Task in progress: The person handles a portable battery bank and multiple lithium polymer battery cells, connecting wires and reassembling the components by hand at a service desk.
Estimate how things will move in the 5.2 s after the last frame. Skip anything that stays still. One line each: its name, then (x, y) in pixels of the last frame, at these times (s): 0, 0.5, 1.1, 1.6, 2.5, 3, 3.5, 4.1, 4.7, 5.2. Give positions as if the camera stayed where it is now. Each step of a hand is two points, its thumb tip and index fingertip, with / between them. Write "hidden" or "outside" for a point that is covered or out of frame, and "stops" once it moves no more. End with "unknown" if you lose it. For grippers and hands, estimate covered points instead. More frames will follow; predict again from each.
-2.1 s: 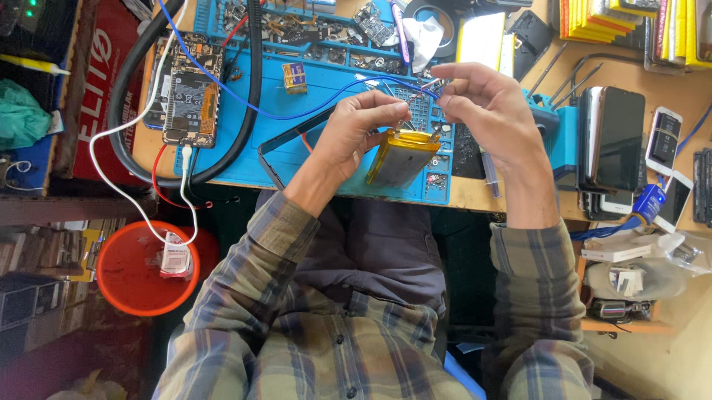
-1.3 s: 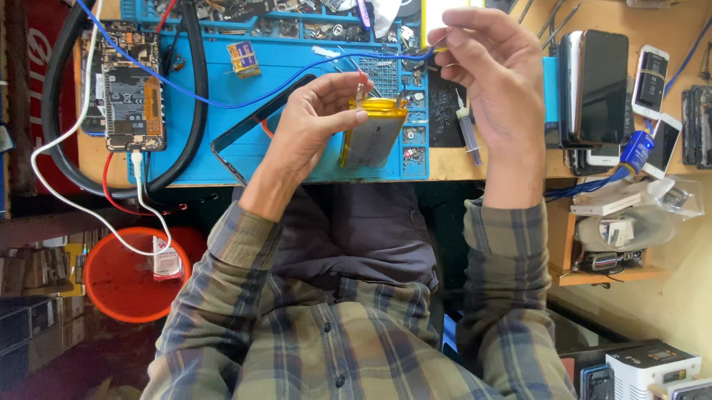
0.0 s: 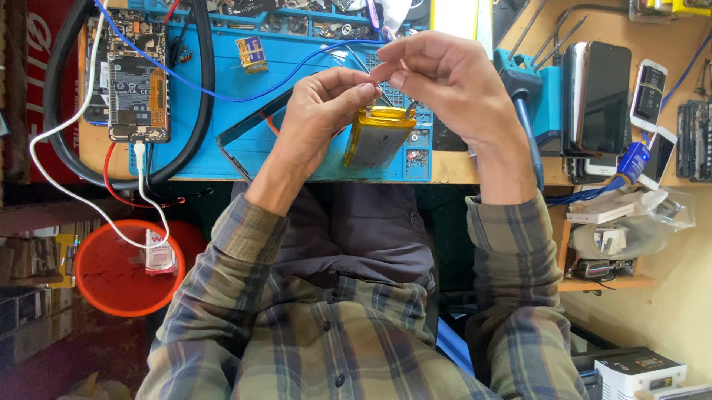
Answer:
yellow-edged silver lithium battery cell pack: (378, 138) (378, 138) (376, 140) (380, 138) (388, 127) (416, 182) (414, 186) (392, 137) (391, 150) (381, 160)
blue wire with pink test leads: (265, 94) (264, 93) (264, 93) (267, 93) (287, 75) (351, 84) (334, 80) (318, 75) (302, 85) (297, 87)
left hand: (371, 89)/(374, 83) (375, 86)/(373, 87) (374, 86)/(373, 88) (376, 85)/(376, 86) (381, 125)/(379, 105) (379, 227)/(386, 225) (389, 244)/(399, 253) (406, 163)/(389, 98) (386, 165)/(379, 143) (381, 173)/(390, 136)
right hand: (390, 77)/(380, 56) (387, 78)/(374, 56) (401, 84)/(403, 10) (397, 77)/(392, 40) (400, 127)/(399, 116) (503, 256)/(515, 242) unknown

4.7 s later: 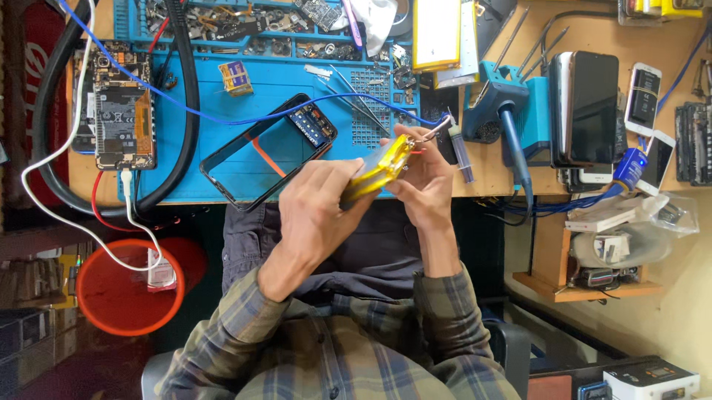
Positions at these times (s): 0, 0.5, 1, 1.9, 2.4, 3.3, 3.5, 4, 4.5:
yellow-edged silver lithium battery cell pack: (376, 172) (365, 184) (380, 180) (374, 174) (374, 171) (373, 157) (377, 160) (376, 167) (379, 157)
left hand: (371, 188)/(362, 167) (363, 198)/(372, 160) (358, 209)/(370, 171) (353, 200)/(354, 200) (355, 185)/(355, 185) (357, 156)/(357, 143) (360, 160)/(359, 150) (361, 166)/(357, 164) (359, 157)/(357, 148)
right hand: (388, 185)/(400, 129) (401, 179)/(395, 132) (384, 198)/(399, 140) (365, 184)/(405, 157) (367, 183)/(405, 156) (399, 158)/(399, 151) (401, 158)/(400, 153) (400, 164)/(401, 162) (448, 160)/(447, 140)

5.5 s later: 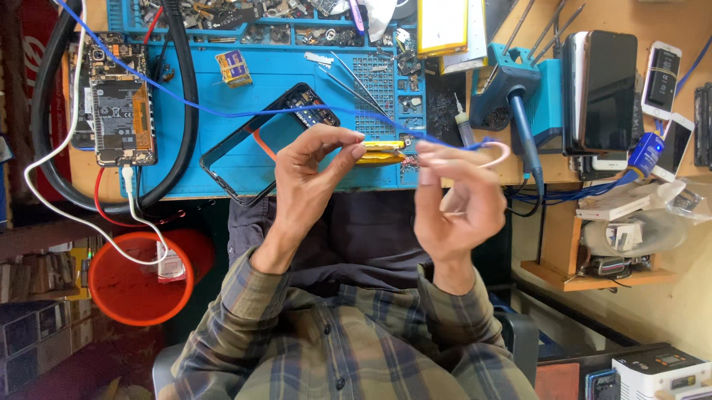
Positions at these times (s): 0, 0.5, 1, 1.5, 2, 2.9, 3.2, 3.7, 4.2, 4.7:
yellow-edged silver lithium battery cell pack: (379, 152) (373, 151) (379, 150) (379, 152) (377, 153) (376, 154) (371, 156) (374, 153) (357, 195) (380, 208)
blue wire with pink test leads: (289, 110) (274, 119) (272, 122) (268, 123) (268, 126) (266, 127) (271, 126) (276, 121) stops
left hand: (365, 147)/(360, 136) (368, 150)/(363, 139) (363, 139)/(363, 134) (373, 139)/(371, 136) (369, 136)/(368, 133) (364, 140)/(364, 138) (366, 167)/(360, 146) (364, 170)/(359, 139) (353, 183)/(339, 149) (371, 212)/(348, 147)
right hand: (417, 163)/(424, 166) (386, 146)/(393, 138) (417, 131)/(421, 101) (420, 111)/(391, 99) (397, 130)/(403, 94) (411, 114)/(417, 83) (371, 74)/(372, 47) (423, 108)/(416, 85) (359, 195)/(358, 181) (403, 189)/(352, 193)

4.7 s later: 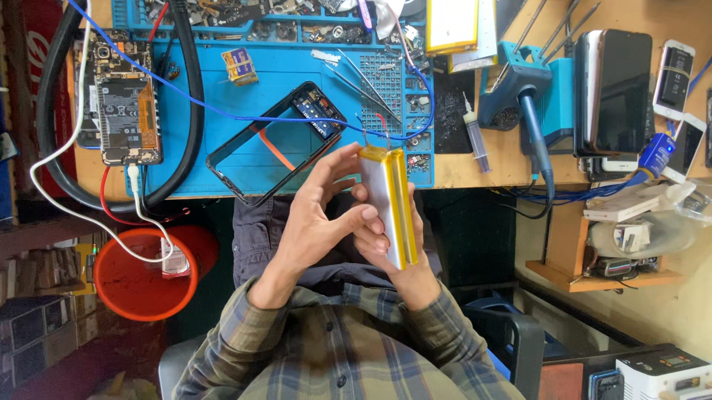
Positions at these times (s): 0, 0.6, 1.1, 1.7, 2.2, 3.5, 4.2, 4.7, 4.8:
yellow-edged silver lithium battery cell pack: (388, 206) (367, 210) (370, 194) (382, 186) (320, 209) (344, 182) (339, 179) (341, 173) (342, 174)
left hand: (380, 210)/(357, 144) (374, 218)/(345, 140) (381, 225)/(337, 131) (381, 245)/(367, 171) (350, 247)/(321, 191) (348, 188)/(338, 160) (328, 173)/(334, 147) (334, 166)/(341, 139) (335, 167)/(341, 140)
right hand: (412, 186)/(360, 190) (388, 198)/(356, 202) (363, 236)/(367, 168) (382, 202)/(383, 171) (377, 118)/(374, 112) (401, 102)/(400, 95) (381, 129)/(373, 110) (371, 192)/(378, 183) (368, 192)/(377, 184)

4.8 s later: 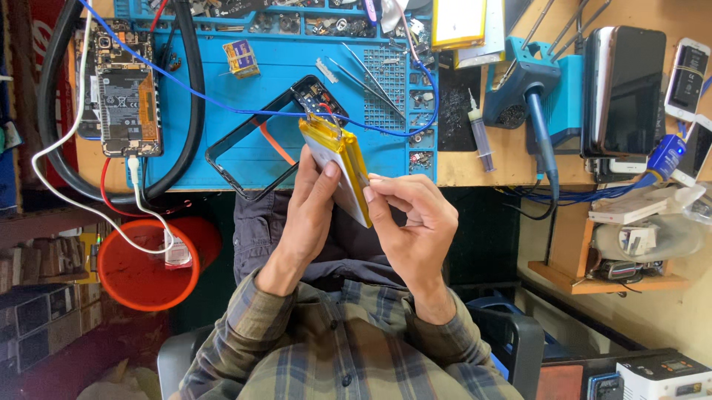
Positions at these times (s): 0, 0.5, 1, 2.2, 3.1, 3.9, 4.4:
yellow-edged silver lithium battery cell pack: (338, 171) (336, 169) (329, 163) (345, 187) (318, 174) (306, 159) (304, 166)
small thin metal blade: (370, 182) (365, 186) hidden (380, 150) (374, 149) (372, 159) hidden
left hand: (331, 163)/(338, 136) (335, 168)/(334, 144) (320, 159)/(326, 130) (361, 212)/(340, 140) (316, 156)/(302, 121) (304, 143)/(282, 111) (302, 153)/(281, 114)
right hand: (365, 190)/(373, 182) (365, 191)/(371, 186) (371, 208)/(375, 205) (348, 248)/(350, 150) (386, 153)/(384, 145) (384, 154)/(381, 143) (378, 162)/(372, 153)

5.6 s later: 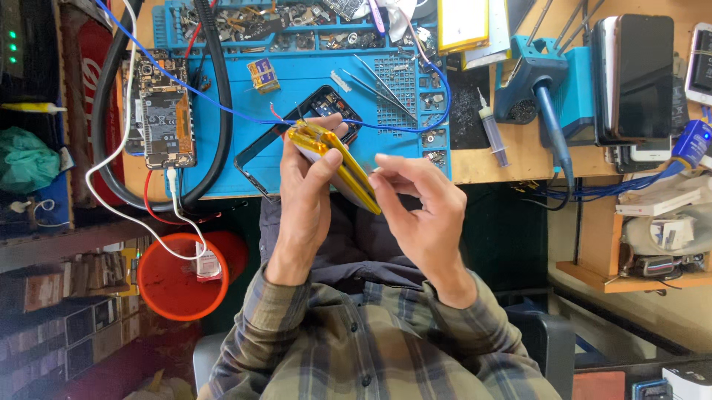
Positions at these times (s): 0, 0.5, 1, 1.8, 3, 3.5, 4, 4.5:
yellow-edged silver lithium battery cell pack: (334, 167) (326, 154) (323, 153) (333, 169) (313, 131) stops
small thin metal blade: (375, 170) (359, 161) (370, 162) (384, 162) (381, 160) (376, 160) (366, 160) (359, 157)
left hand: (337, 153)/(320, 123) (349, 159)/(318, 124) (351, 158)/(318, 122) (321, 150)/(314, 106) (275, 110)/(314, 108) (275, 118)/(303, 114) (286, 120)/(305, 115) (291, 121)/(306, 118)
right hand: (374, 177)/(372, 156) (365, 167)/(359, 164) (363, 172)/(356, 173) (382, 171)/(379, 145) (389, 168)/(393, 159) (406, 160)/(401, 142) (375, 164)/(371, 167) (370, 162)/(364, 167)

